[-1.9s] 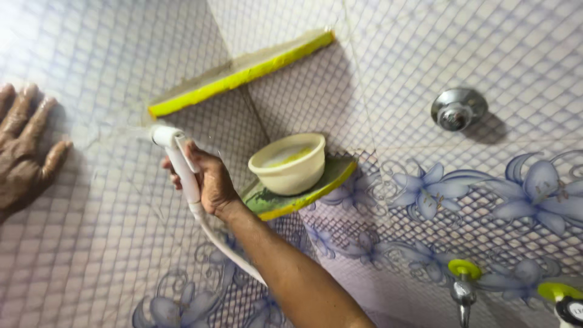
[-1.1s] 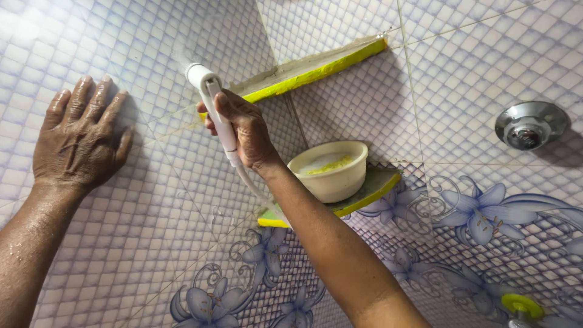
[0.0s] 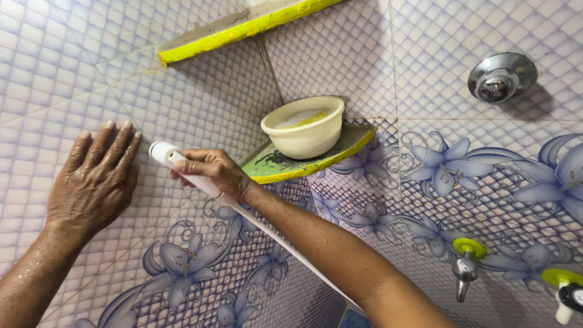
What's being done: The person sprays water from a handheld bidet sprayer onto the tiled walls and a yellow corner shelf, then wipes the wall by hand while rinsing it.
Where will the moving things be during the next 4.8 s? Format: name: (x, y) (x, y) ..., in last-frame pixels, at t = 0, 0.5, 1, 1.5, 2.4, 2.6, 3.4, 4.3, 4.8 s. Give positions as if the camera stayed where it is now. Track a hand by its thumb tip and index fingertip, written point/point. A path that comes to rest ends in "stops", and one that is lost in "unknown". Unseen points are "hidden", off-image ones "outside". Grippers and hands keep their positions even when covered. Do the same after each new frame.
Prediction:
white handheld bidet sprayer with hose: (179, 164) (203, 183) (201, 206) (230, 213) (248, 214) (241, 223) (227, 242) (207, 248) (262, 250)
left hand: (130, 168)/(130, 132) (158, 203)/(158, 171) (165, 198)/(164, 168) (162, 207)/(163, 176) (151, 203)/(153, 174) (157, 218)/(166, 191) (129, 252)/(139, 221) unknown
right hand: (180, 164)/(170, 168) (197, 193)/(191, 185) (201, 220)/(195, 201) (212, 226)/(226, 211) (227, 223)/(229, 208) (219, 233)/(224, 213) (204, 257)/(207, 233) (193, 263)/(197, 235) (240, 267)/(240, 243)

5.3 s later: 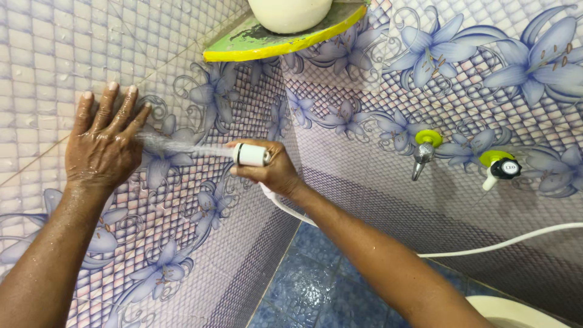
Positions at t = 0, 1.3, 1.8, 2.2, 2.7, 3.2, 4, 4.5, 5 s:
white handheld bidet sprayer with hose: (252, 157) (305, 205) (338, 195) (343, 197) (359, 197) (356, 197) (341, 207) (329, 194) (298, 192)
left hand: (135, 132)/(144, 106) (223, 158)/(226, 150) (227, 158)/(228, 150) (229, 161)/(228, 152) (237, 166)/(232, 156) (229, 166)/(227, 157) (210, 151)/(203, 137) (194, 156)/(190, 145) (151, 165)/(159, 152)
right hand: (237, 164)/(234, 143) (297, 209)/(294, 189) (320, 198)/(322, 179) (325, 199)/(330, 180) (340, 197)/(346, 180) (338, 197)/(344, 179) (325, 210)/(328, 188) (311, 197)/(313, 177) (281, 201)/(278, 179)

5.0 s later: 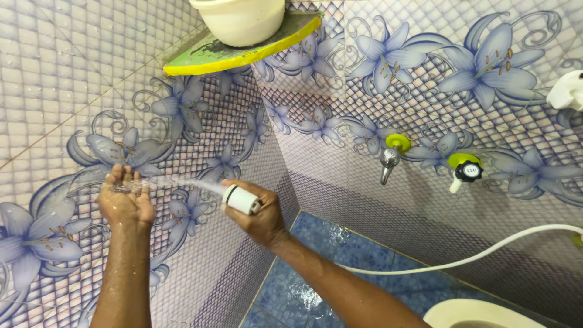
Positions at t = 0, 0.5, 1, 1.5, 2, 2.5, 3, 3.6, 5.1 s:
white handheld bidet sprayer with hose: (242, 200) (193, 194) (154, 197) (137, 203) (103, 221) (130, 184) (105, 190) (154, 179) (147, 192)
left hand: (108, 177)/(120, 164) (96, 198)/(111, 190) (54, 198)/(70, 196) (24, 206)/(38, 200) (2, 209)/(22, 207) outside/(9, 189) (26, 196)/(41, 196) (18, 193)/(31, 195) (58, 195)/(63, 188)
right hand: (224, 210)/(222, 188) (176, 204)/(170, 180) (134, 210)/(126, 186) (120, 218)/(111, 195) (86, 224)/(74, 201) (102, 201)/(99, 177) (81, 209)/(77, 179) (133, 194)/(130, 171) (134, 201)/(131, 178)

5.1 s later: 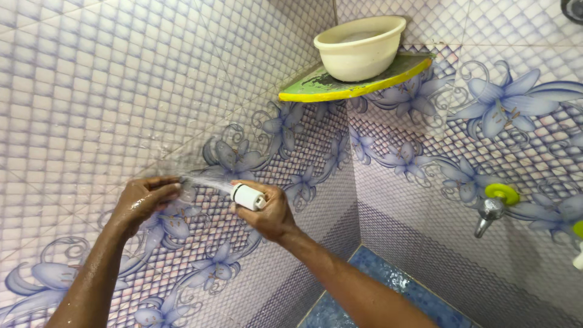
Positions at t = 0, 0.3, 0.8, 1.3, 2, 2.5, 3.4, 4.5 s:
white handheld bidet sprayer with hose: (249, 198) (275, 193) (145, 79) outside outside (1, 4) outside outside
left hand: (175, 187)/(177, 180) (195, 170)/(203, 173) (109, 64)/(115, 64) outside outside outside outside unknown
right hand: (238, 205)/(237, 183) (255, 202)/(256, 184) (115, 85)/(128, 47) outside outside outside outside outside

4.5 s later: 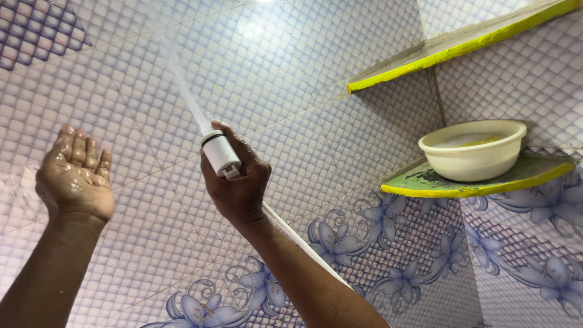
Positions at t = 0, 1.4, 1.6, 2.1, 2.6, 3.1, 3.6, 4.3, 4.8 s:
white handheld bidet sprayer with hose: (221, 155) (122, 241) (129, 246) (121, 257) (120, 258) (130, 263) (142, 259) (150, 261) (173, 253)
left hand: (58, 138)/(76, 125) outside outside/(3, 217) (15, 219)/(18, 212) (8, 230)/(0, 243) (23, 234)/(15, 246) (41, 240)/(37, 244) (73, 233)/(74, 230) (79, 238)/(85, 230)
right hand: (202, 148)/(215, 121) (106, 247)/(105, 210) (115, 252)/(112, 220) (108, 268)/(105, 233) (107, 270)/(105, 234) (121, 275)/(114, 246) (131, 272)/(124, 245) (146, 269)/(139, 241) (168, 263)/(162, 237)

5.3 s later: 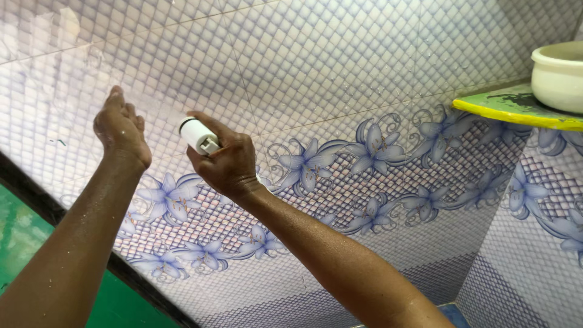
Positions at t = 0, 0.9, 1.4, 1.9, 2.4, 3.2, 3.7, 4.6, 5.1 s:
white handheld bidet sprayer with hose: (200, 137) (247, 165) (270, 186) (311, 218) (331, 230) (346, 237) (363, 238) (419, 230) (487, 231)
left hand: (119, 92)/(125, 97) (227, 175)/(228, 175) (244, 163)/(257, 163) (292, 169)/(301, 168) (284, 162)/(298, 158) (328, 173)/(339, 171) (359, 182)/(366, 177) (431, 172)/(436, 167) (482, 169)/(491, 173)
right hand: (193, 144)/(189, 115) (237, 171)/(239, 150) (263, 192)/(268, 169) (300, 215)/(307, 198) (318, 229)/(323, 211) (325, 232)/(339, 217) (346, 230)/(363, 218) (395, 221)/(418, 212) (468, 220)/(490, 209)

